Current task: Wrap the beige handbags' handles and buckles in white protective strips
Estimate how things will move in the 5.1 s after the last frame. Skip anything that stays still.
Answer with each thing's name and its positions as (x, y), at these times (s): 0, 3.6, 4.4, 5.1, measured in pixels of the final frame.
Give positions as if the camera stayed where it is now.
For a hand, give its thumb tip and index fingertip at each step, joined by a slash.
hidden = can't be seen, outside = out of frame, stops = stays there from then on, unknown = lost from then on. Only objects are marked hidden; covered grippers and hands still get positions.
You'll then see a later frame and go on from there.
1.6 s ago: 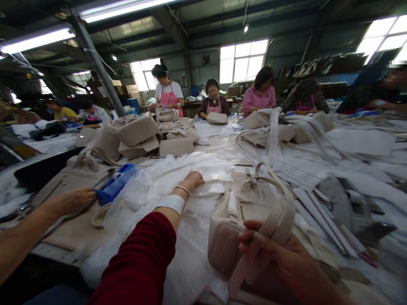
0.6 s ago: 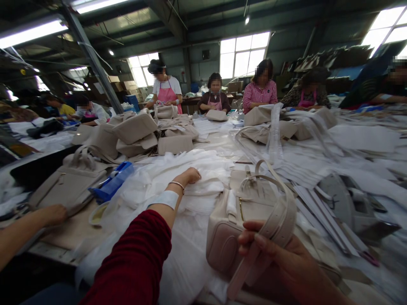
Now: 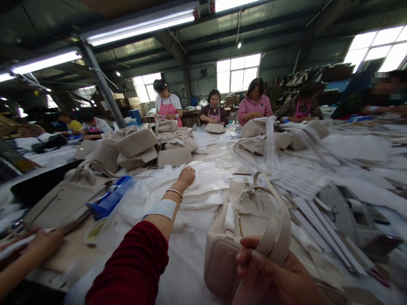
beige handbag strap: (275, 237) hidden outside outside
white translucent protective sleeve: hidden hidden (272, 280) outside
left hand: (200, 172)/(197, 170) (117, 254)/(119, 238) unknown

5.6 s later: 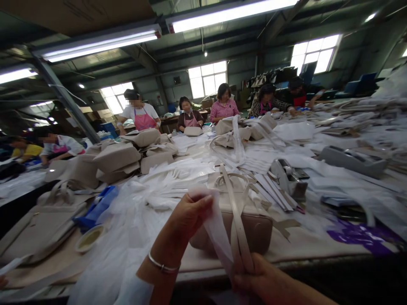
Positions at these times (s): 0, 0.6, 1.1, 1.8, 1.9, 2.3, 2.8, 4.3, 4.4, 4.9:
beige handbag strap: (239, 237) (284, 187) (283, 179) (281, 182) (280, 182) (278, 181) (281, 181) (282, 184) stops
white translucent protective sleeve: (216, 227) (216, 251) (214, 248) (215, 250) (216, 250) (216, 250) (216, 249) (213, 252) stops
left hand: (215, 198)/(215, 196) (220, 216)/(211, 223) (225, 221)/(216, 227) (228, 223)/(218, 231) (228, 224)/(217, 232) (227, 227)/(224, 228) (227, 227)/(223, 229) (228, 224)/(218, 230) (228, 224)/(219, 229) (226, 221)/(217, 227)
right hand: (234, 283)/(235, 290) (275, 194)/(268, 196) (261, 182)/(266, 191) (259, 186)/(262, 193) (259, 187)/(261, 192) (258, 187)/(258, 190) (261, 186)/(262, 190) (263, 190)/(263, 194) stops

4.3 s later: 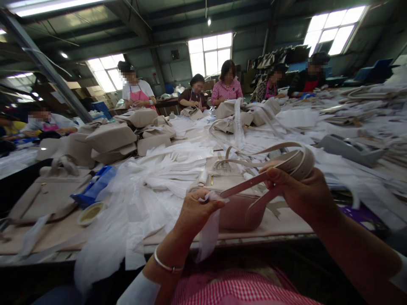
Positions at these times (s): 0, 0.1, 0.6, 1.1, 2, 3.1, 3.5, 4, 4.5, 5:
beige handbag strap: (286, 164) (286, 163) (284, 165) (288, 162) (283, 161) (247, 184) (241, 184) (236, 174) (236, 179) (236, 184)
white translucent protective sleeve: (209, 226) (209, 226) (210, 226) (209, 227) (212, 226) (217, 230) (213, 229) (220, 200) (212, 219) (215, 233)
left hand: (225, 202)/(215, 207) (225, 202)/(216, 206) (223, 199)/(214, 205) (224, 202)/(216, 207) (229, 209)/(223, 209) (233, 209)/(223, 215) (229, 202)/(222, 209) (215, 197)/(223, 202) (227, 209)/(230, 213) (228, 211)/(232, 210)
right hand: (265, 169)/(263, 174) (265, 170)/(264, 174) (265, 171)/(263, 175) (267, 167)/(265, 169) (263, 165)/(260, 169) (237, 188)/(244, 200) (229, 198)/(242, 211) (226, 199)/(226, 200) unknown

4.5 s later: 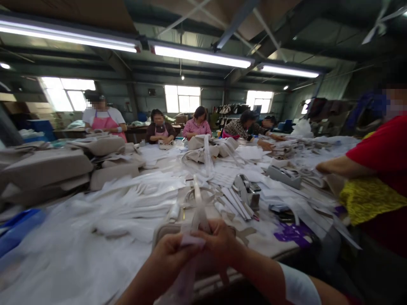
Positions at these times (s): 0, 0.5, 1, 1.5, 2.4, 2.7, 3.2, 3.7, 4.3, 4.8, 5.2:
beige handbag strap: (209, 211) (209, 216) (235, 200) (237, 199) (239, 202) (242, 201) (237, 203) (213, 224) (205, 229) (203, 197) (193, 223)
white translucent protective sleeve: (186, 263) (189, 282) (185, 280) (188, 282) (188, 283) (188, 283) (188, 284) (190, 291) (191, 288) (187, 265) (181, 277)
left hand: (201, 246)/(205, 251) (203, 249)/(206, 247) (197, 248)/(197, 251) (200, 252)/(198, 261) (201, 250)/(199, 257) (200, 250)/(197, 259) (201, 250)/(199, 258) (201, 256)/(202, 267) (196, 262)/(197, 278) (184, 253)/(181, 246) (179, 261)/(182, 267)

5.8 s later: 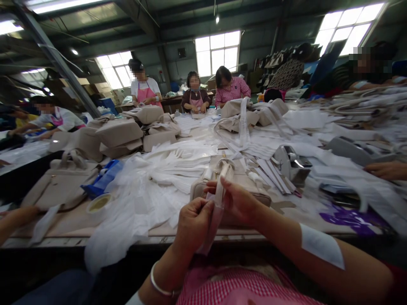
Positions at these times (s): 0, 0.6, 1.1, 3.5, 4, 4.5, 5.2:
beige handbag strap: (222, 185) (228, 177) (237, 157) hidden hidden (245, 166) (247, 167)
white translucent protective sleeve: (212, 222) (214, 206) (228, 184) hidden hidden (240, 189) (241, 181)
left hand: (213, 202)/(215, 210) (223, 169)/(221, 180) (232, 192)/(232, 204) unknown
right hand: (218, 177)/(210, 185) (227, 165)/(219, 168) (230, 142)/(228, 143) unknown

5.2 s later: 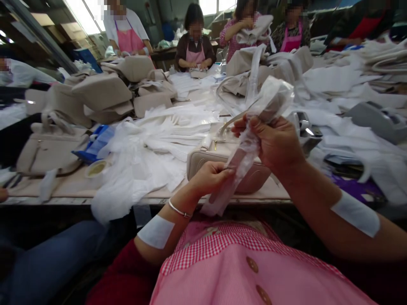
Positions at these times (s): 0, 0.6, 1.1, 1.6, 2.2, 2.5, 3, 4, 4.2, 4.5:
beige handbag strap: (254, 131) (245, 145) (238, 138) (244, 131) (248, 129) (244, 134) (249, 135) (251, 138) (246, 145) (240, 153)
white translucent protective sleeve: (245, 148) (237, 159) (232, 155) (236, 148) (238, 150) (237, 154) (240, 152) (240, 156) (238, 157) (233, 171)
left hand: (237, 169)/(233, 181) (234, 169)/(233, 182) (234, 159)/(235, 171) (230, 163)/(230, 175) (231, 168)/(230, 180) (236, 164)/(235, 170) (236, 165)/(235, 173) (239, 168)/(235, 172) (237, 167)/(234, 175) (235, 174)/(232, 185)
right hand: (246, 121)/(244, 120) (231, 141)/(230, 139) (228, 136)/(227, 137) (232, 129)/(231, 130) (236, 128)/(234, 128) (234, 132)/(232, 133) (236, 133)/(234, 134) (243, 140)/(235, 139) (235, 157)/(227, 159) (234, 142)/(234, 143)

